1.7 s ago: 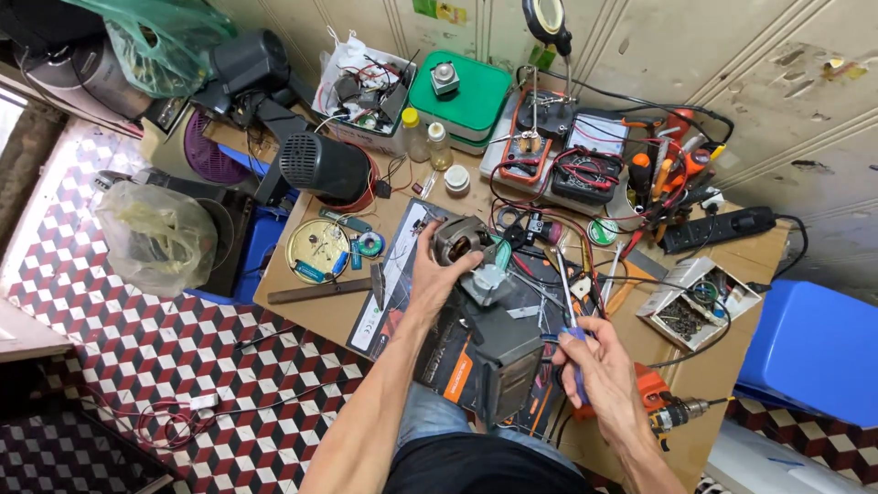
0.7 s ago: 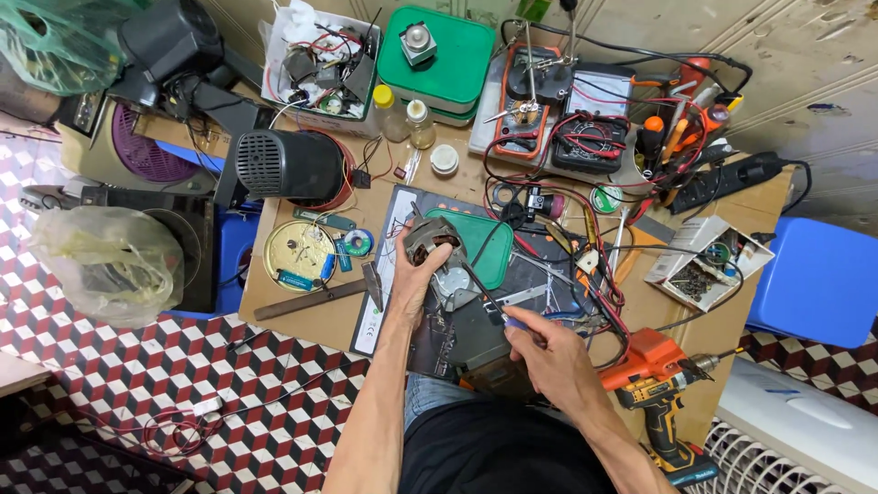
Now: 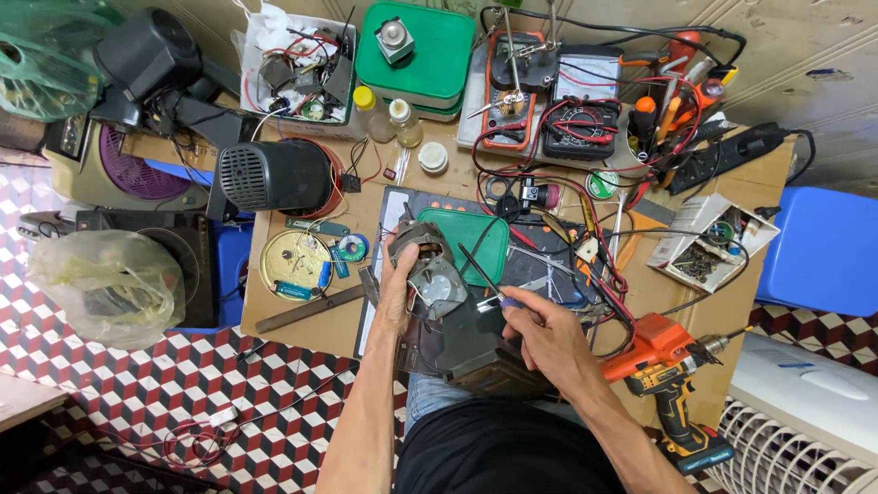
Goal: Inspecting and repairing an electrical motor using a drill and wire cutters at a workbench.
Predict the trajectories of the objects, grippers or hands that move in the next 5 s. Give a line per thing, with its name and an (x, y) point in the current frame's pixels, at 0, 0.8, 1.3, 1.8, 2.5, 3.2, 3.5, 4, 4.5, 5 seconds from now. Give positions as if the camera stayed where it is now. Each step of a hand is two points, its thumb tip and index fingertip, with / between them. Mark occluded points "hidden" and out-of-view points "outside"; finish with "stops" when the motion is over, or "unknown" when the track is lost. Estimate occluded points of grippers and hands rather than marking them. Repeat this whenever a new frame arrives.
purple-handled screwdriver: (503, 299) (486, 317) (489, 319) (488, 322) (489, 322) (492, 316) (500, 327) (507, 327) (501, 309) (493, 320)
left hand: (413, 247)/(404, 226) (403, 248)/(422, 244) (408, 247)/(423, 244) (412, 247)/(418, 237) (412, 247)/(416, 238) (418, 249)/(410, 232) (423, 250)/(411, 233) (422, 248)/(412, 230) (418, 248)/(414, 236) (403, 245)/(406, 229)
right hand: (509, 311)/(501, 293) (494, 325)/(481, 310) (496, 324)/(483, 309) (494, 329)/(483, 311) (495, 330)/(484, 314) (495, 325)/(486, 307) (510, 314)/(490, 303) (507, 312)/(498, 314) (490, 313)/(500, 294) (497, 315)/(480, 301)

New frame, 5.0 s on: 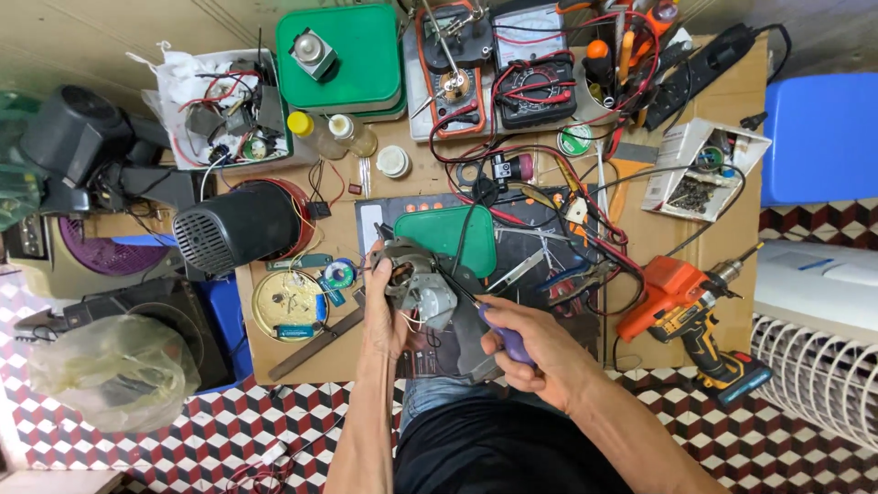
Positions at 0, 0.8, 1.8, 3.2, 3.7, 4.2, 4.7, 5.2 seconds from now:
purple-handled screwdriver: (491, 318) (484, 341) (480, 345) (493, 333) (477, 310) (495, 328) (497, 328) (486, 311)
left hand: (383, 262)/(383, 242) (383, 258)/(392, 253) (400, 262)/(391, 252) stops
right hand: (493, 314)/(474, 300) (484, 334)/(464, 319) (474, 334)/(458, 321) (469, 319)/(466, 300) (462, 332)/(459, 303) (468, 311)/(457, 314) (466, 313)/(453, 320) (466, 332)/(474, 317)

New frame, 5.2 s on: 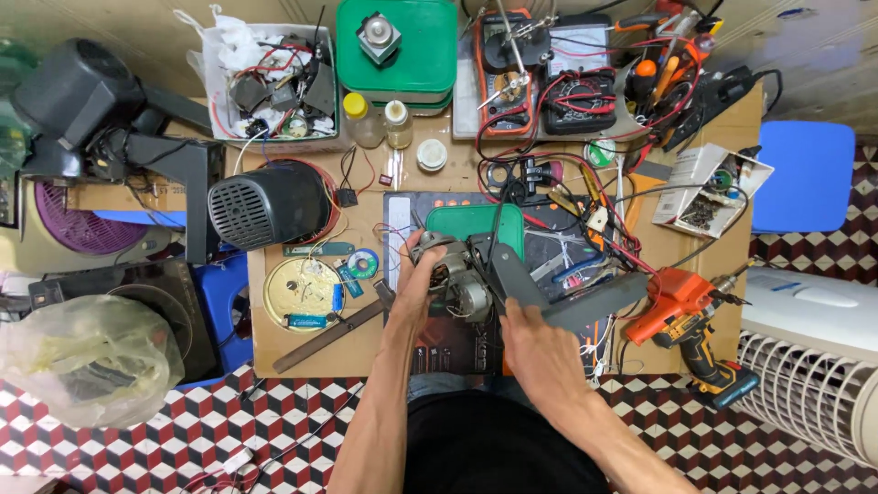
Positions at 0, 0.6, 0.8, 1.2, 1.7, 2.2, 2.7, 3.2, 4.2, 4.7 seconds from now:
metal fan motor with grey stand: (462, 281) (462, 278) (470, 273) (464, 281) (457, 263) (456, 252) (452, 257) stops
purple-handled screwdriver: (503, 305) (596, 254) (541, 218) stops
yellow and black cordless drill: (690, 335) (690, 335) (690, 335) (696, 317) (814, 400) (578, 344) (556, 318) (556, 317) (564, 311) (548, 337)
left hand: (440, 249)/(422, 230) (448, 242)/(427, 238) (457, 236)/(429, 232) (451, 239)/(448, 237) (438, 224)/(426, 223) (437, 215)/(413, 217) (431, 219)/(409, 228) (432, 220)/(411, 232) (434, 217)/(405, 230) (441, 223)/(410, 234)
right hand: (508, 319)/(514, 304) (622, 277)/(632, 259) (703, 333)/(703, 323) (679, 345)/(727, 314) (750, 402)/(783, 393) (580, 365)/(588, 323) (568, 334)/(562, 294) (563, 335)/(556, 305) (563, 345)/(562, 305) (575, 351)/(548, 286)

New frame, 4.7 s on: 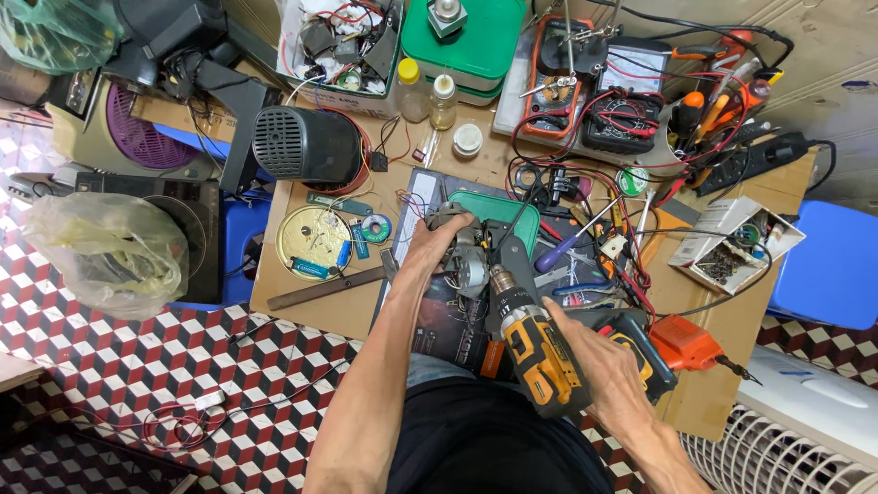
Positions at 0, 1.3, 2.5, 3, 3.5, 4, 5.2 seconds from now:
metal fan motor with grey stand: (466, 258) (468, 258) (470, 270) (470, 271) (487, 265) (467, 266) (469, 269)
purple-handled screwdriver: (564, 246) (564, 246) (564, 246) (564, 246) (564, 246) (572, 252) (490, 326)
yellow and black cordless drill: (538, 351) (529, 350) outside (711, 403) (701, 408) stops
left hand: (469, 217)/(437, 224) (469, 225)/(429, 225) (475, 232)/(453, 231) (474, 228)/(468, 237) (484, 219)/(481, 232) (466, 222)/(449, 227) (469, 219)/(440, 225)
right hand: (562, 376)/(552, 300) (527, 371)/(542, 304) (723, 493)/outside (715, 433)/(766, 400) (712, 409)/(719, 401) (557, 249)/(573, 260) (488, 337)/(490, 318)

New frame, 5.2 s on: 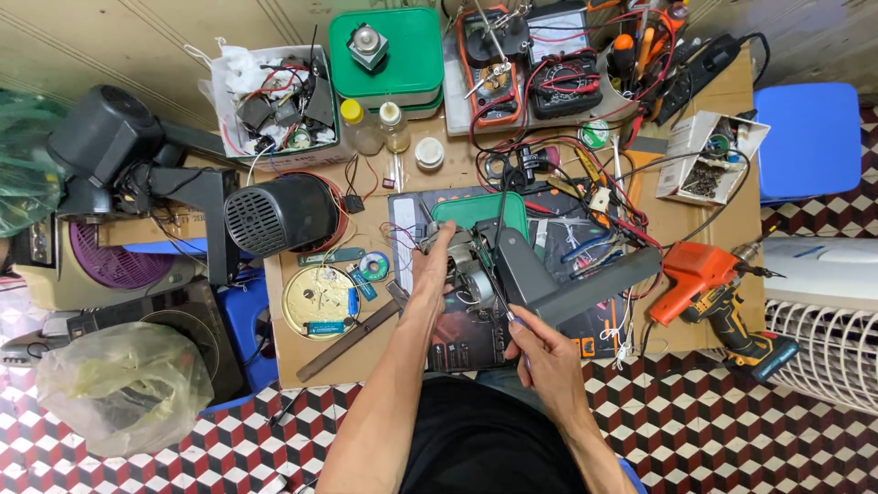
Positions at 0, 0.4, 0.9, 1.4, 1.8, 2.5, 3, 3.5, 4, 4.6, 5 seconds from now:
purple-handled screwdriver: (510, 316) (513, 312) (520, 318) (518, 320) (524, 319) (523, 317) (527, 312) (515, 303) (520, 312) (524, 307) (521, 299)
left hand: (452, 226)/(426, 240) (454, 228)/(421, 241) (450, 230)/(419, 246) (460, 236)/(430, 239) (461, 234)/(431, 236) (460, 233)/(434, 234) (460, 233)/(432, 234) (462, 231)/(433, 229) stops
right hand: (515, 328)/(508, 309) (521, 320)/(512, 303) (523, 312)/(511, 298) (514, 313)/(505, 298) (524, 295)/(513, 294) (525, 296)/(503, 299) (530, 294)/(511, 296) (507, 298)/(508, 292) (524, 290)/(506, 308) (533, 291)/(522, 300) (513, 300)/(511, 297)

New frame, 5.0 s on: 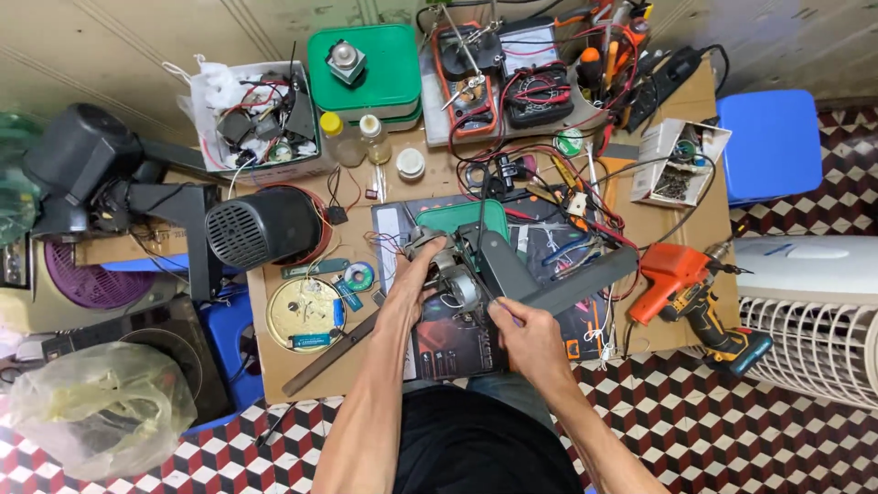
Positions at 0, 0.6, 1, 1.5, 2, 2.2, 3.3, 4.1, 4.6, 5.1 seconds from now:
right hand: (495, 309)/(493, 305) (509, 298)/(483, 306) (492, 303)/(501, 296) (518, 296)/(504, 303) (499, 304)/(499, 298) (503, 295)/(502, 294) (502, 298)/(504, 312) (498, 299)/(494, 308) (506, 298)/(509, 324) (506, 300)/(494, 314)

